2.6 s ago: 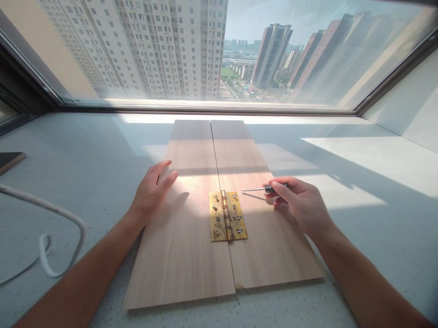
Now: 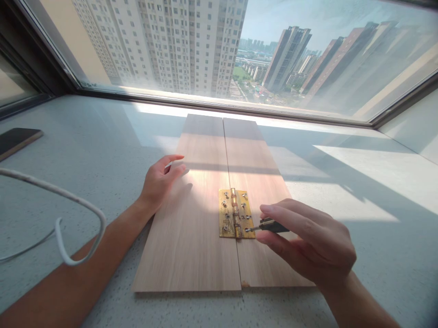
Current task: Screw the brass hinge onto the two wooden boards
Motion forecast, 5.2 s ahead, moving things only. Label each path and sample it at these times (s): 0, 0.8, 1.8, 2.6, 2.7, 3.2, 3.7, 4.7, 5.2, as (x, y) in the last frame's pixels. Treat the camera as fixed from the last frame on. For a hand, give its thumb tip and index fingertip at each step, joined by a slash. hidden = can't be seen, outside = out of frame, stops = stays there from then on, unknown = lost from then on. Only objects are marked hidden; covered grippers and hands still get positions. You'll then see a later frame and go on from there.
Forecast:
screwdriver with dark green handle: (270, 226) (269, 228) (278, 232) (259, 232) (262, 231) (265, 226) (271, 228) (246, 232) (259, 230)
left hand: (185, 165)/(184, 158) (186, 165)/(185, 158) (185, 166)/(185, 159) (179, 163)/(181, 159) (179, 164)/(181, 159) (177, 164)/(180, 158) (174, 162)/(178, 157) stops
right hand: (263, 233)/(265, 208) (280, 233)/(259, 209) (276, 239)/(274, 223) (267, 235)/(289, 252) (265, 235)/(284, 249) (271, 228)/(282, 241) (270, 227)/(284, 243) (268, 249)/(265, 257) (276, 231)/(272, 241)

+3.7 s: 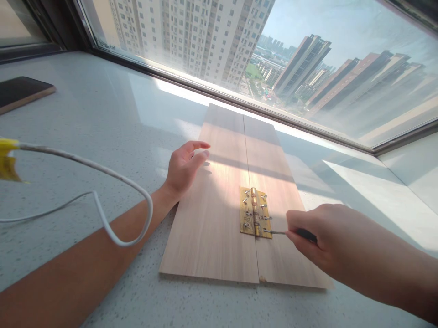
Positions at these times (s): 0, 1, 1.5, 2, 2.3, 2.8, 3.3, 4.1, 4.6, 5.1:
screwdriver with dark green handle: (298, 234) (272, 234) (283, 233) (278, 234) (288, 236) (278, 235) (293, 235) (285, 233) (276, 233) (289, 236)
right hand: (297, 233)/(313, 250) (295, 253)/(293, 260) (301, 237)/(298, 246) (302, 243)/(298, 253) (312, 242)/(307, 250) (298, 260)/(306, 270) (306, 240)/(302, 248) (302, 238)/(296, 244) (300, 251)/(297, 260) (303, 240)/(297, 246)

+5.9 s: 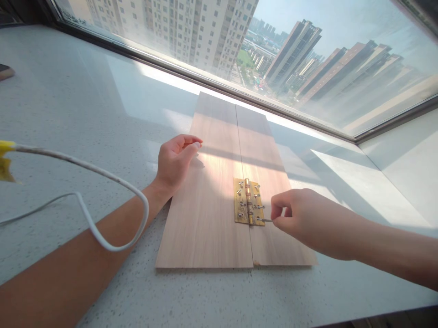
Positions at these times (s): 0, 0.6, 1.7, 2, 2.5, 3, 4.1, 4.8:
screwdriver with dark green handle: (270, 220) (267, 221) (271, 221) (273, 221) (272, 220) hidden (315, 225) (311, 224)
left hand: (198, 144)/(202, 143) (200, 146)/(203, 145) (198, 146)/(203, 146) (198, 146)/(202, 146) (198, 146)/(203, 146) (198, 146)/(203, 147) (330, 255)/(321, 213) (339, 241)/(322, 240)
right hand: (285, 221)/(284, 230) (291, 235)/(292, 244) (287, 221)/(288, 232) (298, 233)/(297, 244) (288, 223)/(286, 231) (303, 237)/(310, 251) (334, 183)/(291, 162) (343, 174)/(318, 174)

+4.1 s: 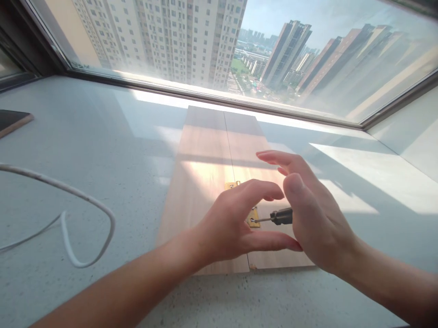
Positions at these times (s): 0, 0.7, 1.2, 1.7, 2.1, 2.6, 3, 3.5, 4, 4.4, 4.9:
screwdriver with dark green handle: (279, 217) (286, 218) (289, 218) (292, 218) (294, 218) (294, 238) hidden hidden hidden hidden hidden
left hand: (299, 246)/(286, 204) (313, 232)/(298, 233) (308, 206)/(294, 233) (295, 195)/(270, 225) (322, 221)/(295, 240) (326, 227)/(287, 248) (312, 199)/(289, 230) (322, 215)/(281, 237) (324, 223)/(292, 248) (333, 225)/(283, 239) (313, 197)/(287, 232)
right hand: (285, 174)/(259, 159) (330, 164)/(307, 168) (327, 169)/(302, 173) (316, 170)/(295, 177) (315, 173)/(294, 178) (313, 175)/(293, 184) (311, 175)/(293, 184) (304, 176)/(287, 185) (312, 177)/(294, 185) stops

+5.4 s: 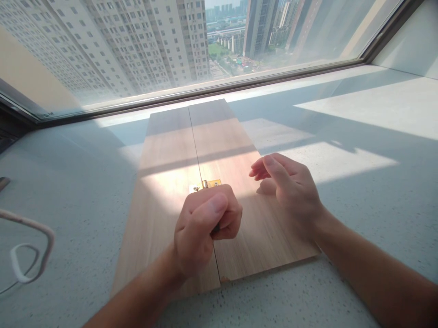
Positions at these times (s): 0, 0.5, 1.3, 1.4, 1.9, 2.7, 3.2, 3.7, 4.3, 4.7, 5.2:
screwdriver with dark green handle: (216, 229) hidden hidden hidden (206, 224) (205, 225) (218, 235) (211, 218) (208, 228) (217, 224) (223, 223)
left hand: (227, 195)/(216, 233) (198, 213)/(201, 262) (215, 228)/(228, 243) (209, 230)/(221, 257) (251, 217)/(205, 243) (198, 192)/(210, 235) unknown
right hand: (264, 155)/(255, 172) (262, 157)/(252, 175) (264, 157)/(255, 175) (264, 158)/(254, 176) (257, 161)/(250, 181) (255, 164)/(250, 183) (250, 214)/(245, 197) (242, 253)/(232, 270) (246, 230)/(241, 251) (252, 234)/(246, 260) (249, 239)/(248, 260)

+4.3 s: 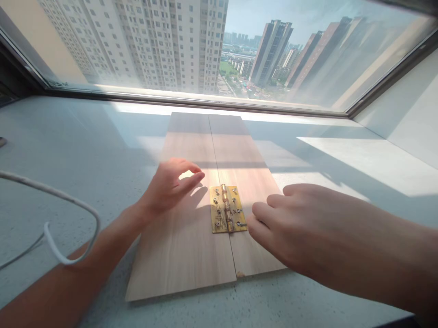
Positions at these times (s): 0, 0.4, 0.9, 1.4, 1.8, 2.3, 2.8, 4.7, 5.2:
left hand: (202, 175)/(203, 178) (169, 167)/(172, 168) (167, 168)/(171, 169) stops
right hand: (280, 230)/(277, 245) (278, 235)/(275, 255) (273, 240)/(271, 257) (266, 230)/(264, 243) (261, 224)/(260, 237) (267, 233)/(266, 246) (265, 242)/(267, 255) unknown

